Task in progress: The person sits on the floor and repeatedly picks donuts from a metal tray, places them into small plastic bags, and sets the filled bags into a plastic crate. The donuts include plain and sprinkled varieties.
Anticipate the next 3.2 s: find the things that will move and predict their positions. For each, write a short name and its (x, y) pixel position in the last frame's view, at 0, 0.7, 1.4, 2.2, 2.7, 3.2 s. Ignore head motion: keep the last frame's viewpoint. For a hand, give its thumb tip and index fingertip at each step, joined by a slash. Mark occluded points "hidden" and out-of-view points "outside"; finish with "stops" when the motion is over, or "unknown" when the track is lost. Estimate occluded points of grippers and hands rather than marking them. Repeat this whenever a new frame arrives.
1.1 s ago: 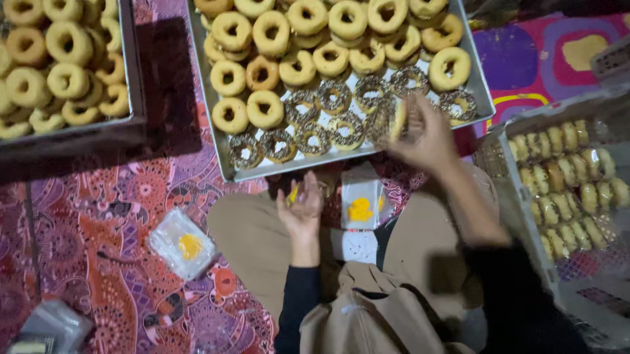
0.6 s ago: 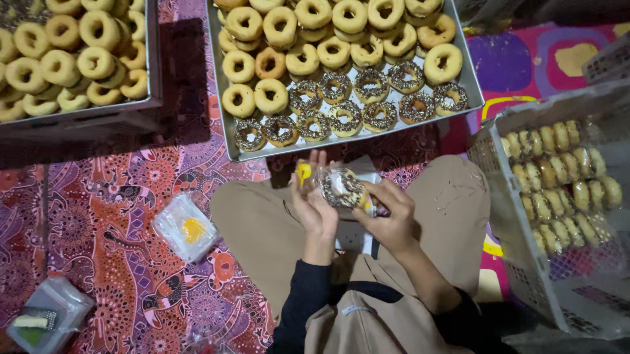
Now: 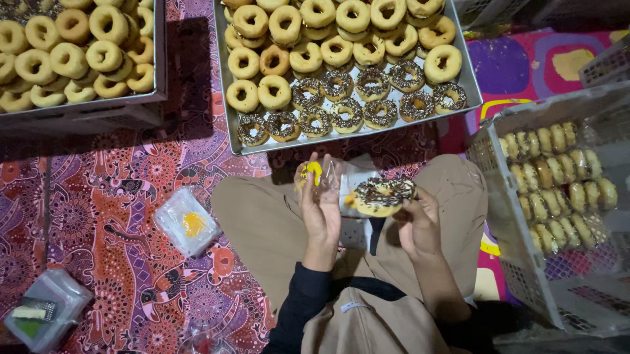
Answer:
chocolate sprinkled donut: (382, 196) (388, 209) (367, 221) (357, 227) (380, 201) (346, 188)
clear plastic bag with yellow logo: (317, 177) (330, 179) (325, 182) (323, 187) (317, 181) (340, 185)
left hand: (307, 174)/(304, 163) (307, 176)/(323, 163) (307, 176)/(316, 162) (303, 182)/(310, 166) (284, 179)/(292, 163) (327, 188)/(321, 157)
right hand: (404, 202)/(399, 190) (392, 226)/(397, 205) (376, 242)/(371, 215) (364, 246)/(364, 218) (384, 221)/(389, 197) (357, 210)/(364, 189)

